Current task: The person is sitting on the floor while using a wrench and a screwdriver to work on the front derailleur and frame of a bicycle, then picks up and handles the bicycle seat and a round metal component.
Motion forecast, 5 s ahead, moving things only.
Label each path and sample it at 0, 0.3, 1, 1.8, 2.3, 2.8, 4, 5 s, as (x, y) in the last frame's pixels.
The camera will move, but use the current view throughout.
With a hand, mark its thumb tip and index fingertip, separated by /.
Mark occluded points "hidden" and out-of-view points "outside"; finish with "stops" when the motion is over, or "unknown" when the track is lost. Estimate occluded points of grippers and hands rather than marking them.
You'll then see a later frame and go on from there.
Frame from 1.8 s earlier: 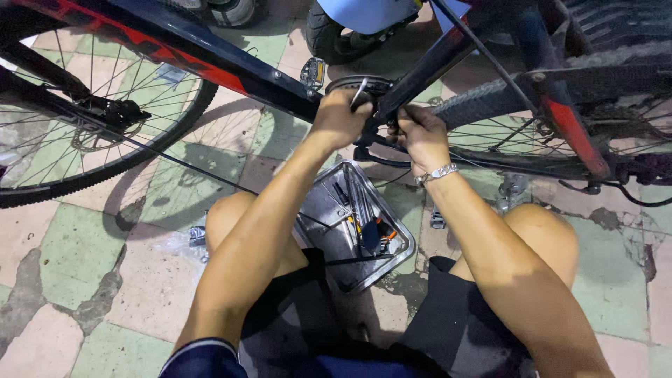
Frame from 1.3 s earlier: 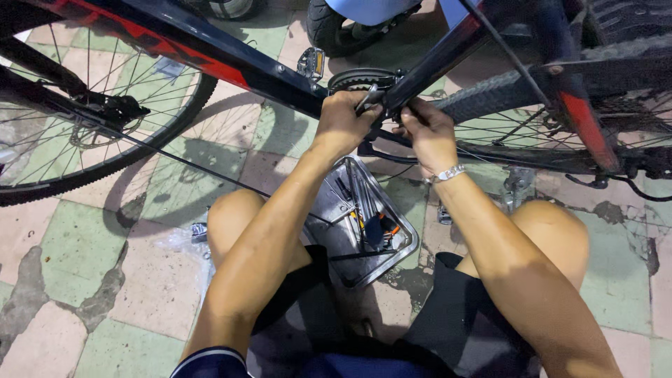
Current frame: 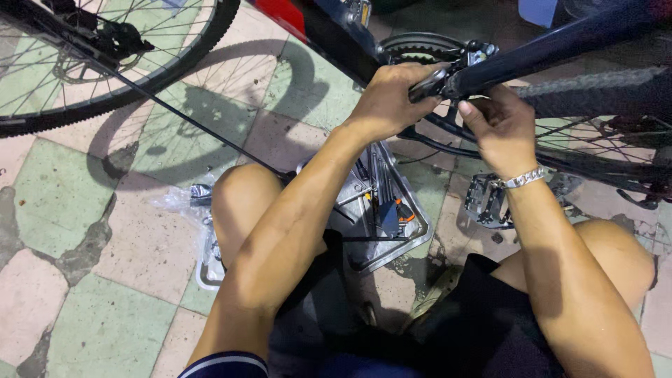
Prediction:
silver wrench: (428, 84) (428, 87) (429, 84) (453, 83) (413, 152) (378, 214) stops
front derailleur with clamp: (472, 59) (475, 61) (469, 58) (481, 63) (475, 61) (476, 64) (488, 73) (477, 78)
left hand: (439, 104)/(449, 62) (444, 105)/(448, 66) (443, 102)/(447, 64) (446, 92)/(428, 103) (347, 186)/(343, 185) (375, 160)/(367, 155) (456, 103)/(451, 97) (441, 109)/(433, 97)
right hand: (461, 107)/(469, 88) (464, 108)/(470, 89) (452, 110)/(461, 85) (448, 103)/(460, 92) (444, 99)/(457, 94) (443, 106)/(458, 96) (448, 114)/(464, 100) (458, 131)/(461, 111)

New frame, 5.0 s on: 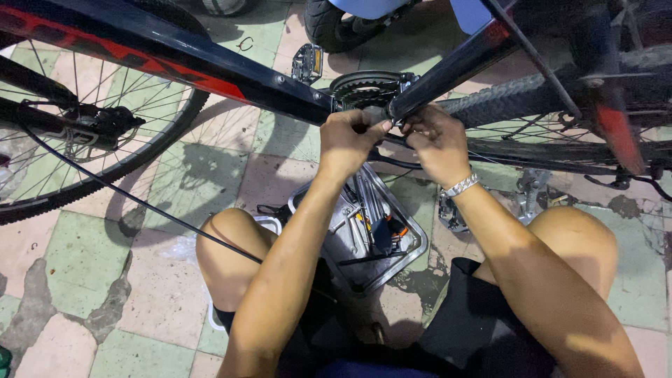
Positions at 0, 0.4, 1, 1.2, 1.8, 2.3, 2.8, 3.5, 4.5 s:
front derailleur with clamp: (405, 86) (403, 86) (405, 85) (407, 85) (406, 83) (405, 82) (406, 83) (409, 85) (391, 102)
left hand: (387, 123)/(377, 116) (388, 120)/(380, 130) (389, 118)/(382, 127) (391, 119)/(386, 120) (389, 114)/(386, 119) (386, 112)/(382, 124) (389, 122)/(380, 124) (391, 129)/(384, 99) (343, 234)/(341, 229)
right hand: (410, 135)/(405, 118) (415, 136)/(403, 119) (420, 136)/(408, 111) (422, 133)/(412, 108) (421, 129)/(415, 110) (419, 132)/(411, 108) (420, 134)/(410, 110) (403, 127)/(407, 105) (393, 136)/(395, 117)

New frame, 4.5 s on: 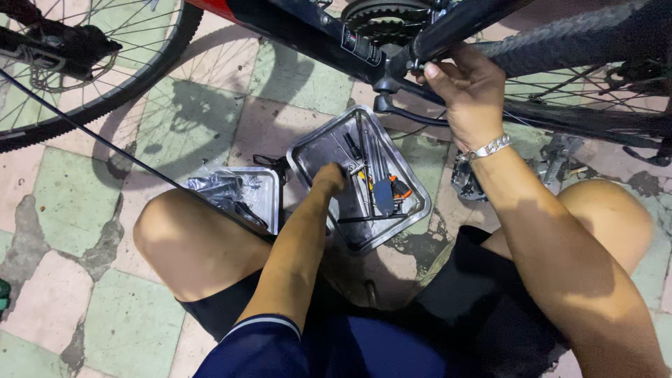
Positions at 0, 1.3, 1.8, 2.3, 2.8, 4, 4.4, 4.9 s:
silver wrench: (355, 194) (403, 59) (417, 55) hidden hidden (423, 94) (415, 62) (427, 85)
front derailleur with clamp: (435, 21) outside outside outside outside outside stops
left hand: (343, 181)/(340, 176) (397, 85)/(390, 76) (406, 67)/(395, 73) (400, 58)/(381, 61) (402, 57)/(388, 51) (420, 69)/(403, 93) (394, 69)/(391, 59) (417, 77)/(400, 98)
right hand: (429, 68)/(435, 44) (424, 49)/(432, 19) (425, 50)/(431, 21) (426, 53)/(433, 25) (426, 51)/(434, 22) (427, 56)/(436, 29) stops

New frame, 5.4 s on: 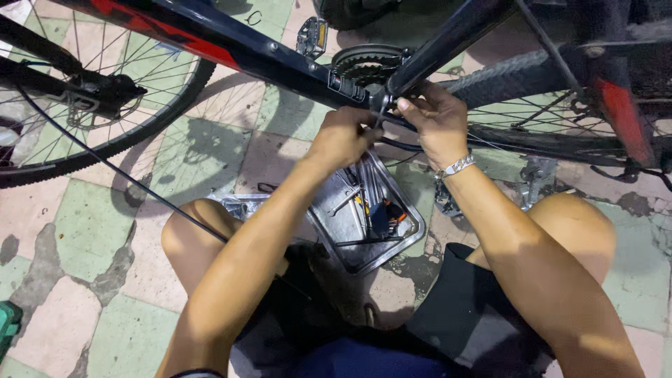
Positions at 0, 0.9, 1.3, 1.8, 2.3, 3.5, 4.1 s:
silver wrench: (379, 120) (378, 128) (370, 109) (379, 128) (377, 117) (379, 117) (371, 110)
left hand: (383, 129)/(379, 121) (385, 130)/(378, 133) (377, 117)/(370, 109) (388, 112)/(385, 129) (380, 128)/(376, 119) (386, 127)/(378, 127) (374, 125)/(369, 117)

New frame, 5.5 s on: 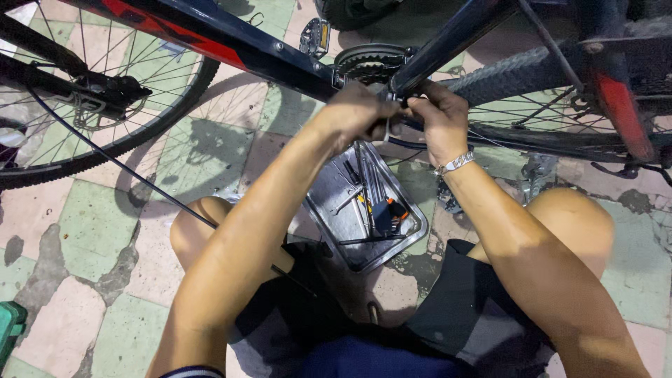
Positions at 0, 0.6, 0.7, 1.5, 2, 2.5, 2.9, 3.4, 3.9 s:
silver wrench: (387, 121) (377, 107) (380, 119) (387, 114) (378, 116) (386, 109) (382, 121) (380, 113) (373, 121)
front derailleur with clamp: (408, 57) (410, 57) (408, 58) (403, 59) (399, 61) (399, 59) (395, 59) (403, 60) (400, 60)
left hand: (397, 105)/(399, 118) (381, 120)/(377, 114) (388, 120)/(382, 120) (396, 91)/(394, 104) (388, 96)/(386, 108) (389, 93)/(388, 104) (389, 99)/(387, 110) (381, 122)/(378, 113) (378, 116)/(372, 123)

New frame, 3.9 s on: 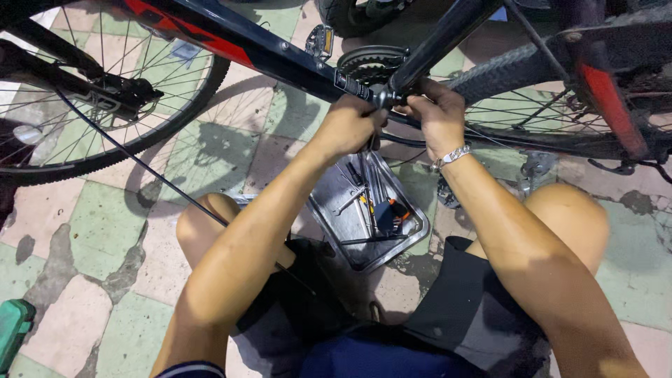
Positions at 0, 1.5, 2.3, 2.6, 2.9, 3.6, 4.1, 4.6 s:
silver wrench: (378, 118) (374, 107) (381, 105) (383, 104) (368, 105) (378, 110) (384, 114) (379, 116)
left hand: (383, 112)/(377, 120) (377, 116)/(370, 120) (392, 116)/(381, 110) (381, 122)/(375, 114) (373, 117)/(369, 114) (406, 104)/(385, 110) (385, 135)/(377, 126) (380, 129)/(371, 125)

